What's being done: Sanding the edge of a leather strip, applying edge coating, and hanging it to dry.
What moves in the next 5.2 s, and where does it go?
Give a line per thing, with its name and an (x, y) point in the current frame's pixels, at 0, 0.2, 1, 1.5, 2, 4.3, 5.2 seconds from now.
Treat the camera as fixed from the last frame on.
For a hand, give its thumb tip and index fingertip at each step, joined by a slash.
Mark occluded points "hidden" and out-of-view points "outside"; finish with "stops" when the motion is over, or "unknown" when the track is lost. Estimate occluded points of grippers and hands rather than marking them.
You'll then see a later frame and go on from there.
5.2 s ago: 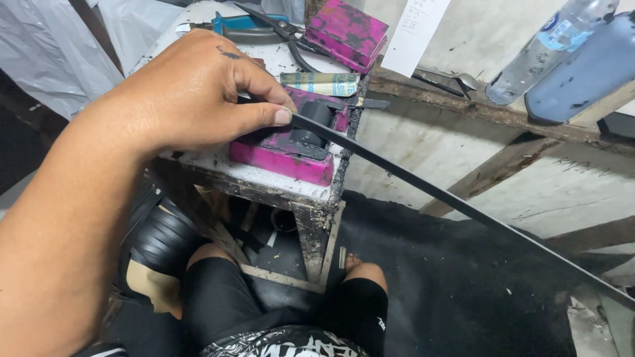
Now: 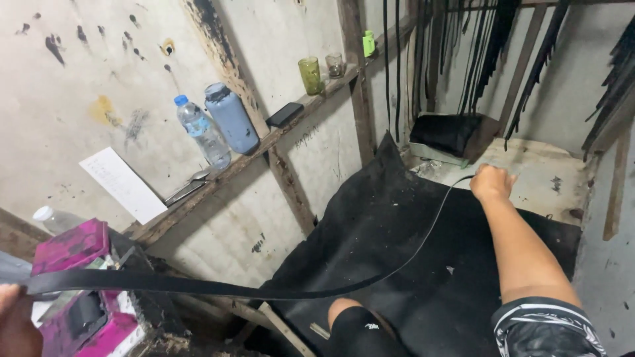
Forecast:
long black leather strip: (298, 295) (310, 278) (381, 123) hidden hidden outside outside
left hand: (26, 302)/(19, 305) (43, 237)/(71, 256) outside (378, 34)/(368, 41) (405, 15)/(397, 21) (466, 17)/(456, 28) outside
right hand: (481, 178)/(476, 181) (465, 191)/(461, 193) (476, 139)/(472, 141) (400, 41)/(402, 39) (404, 42)/(404, 41) outside outside

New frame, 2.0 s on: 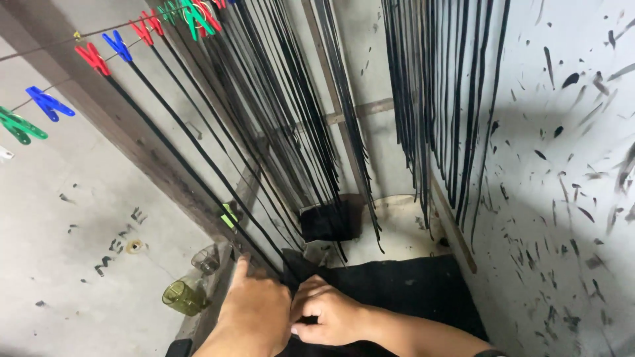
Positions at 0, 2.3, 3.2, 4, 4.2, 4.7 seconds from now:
long black leather strip: hidden (372, 113) (373, 72) (374, 71) (375, 69) (366, 70)
left hand: (284, 322)/(276, 313) (313, 193)/(309, 199) outside outside outside outside
right hand: (292, 326)/(292, 329) (377, 69)/(374, 63) (367, 25)/(365, 16) (354, 10)/(349, 2) (352, 13)/(342, 4) (340, 8)/outside

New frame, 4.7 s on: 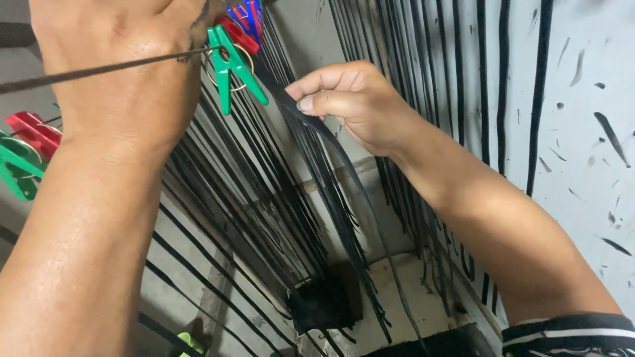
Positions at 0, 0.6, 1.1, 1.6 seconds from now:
long black leather strip: (361, 191) (349, 199) (349, 207) (335, 198)
red plastic clothespin: (239, 36) (240, 19) (245, 15) (241, 22)
left hand: (164, 19)/(169, 30) outside/(200, 1) (236, 23)/(242, 12) (238, 7)/(240, 13)
right hand: (305, 105)/(288, 92) (306, 105)/(288, 94) (333, 134)/(313, 129) (359, 200)/(341, 193)

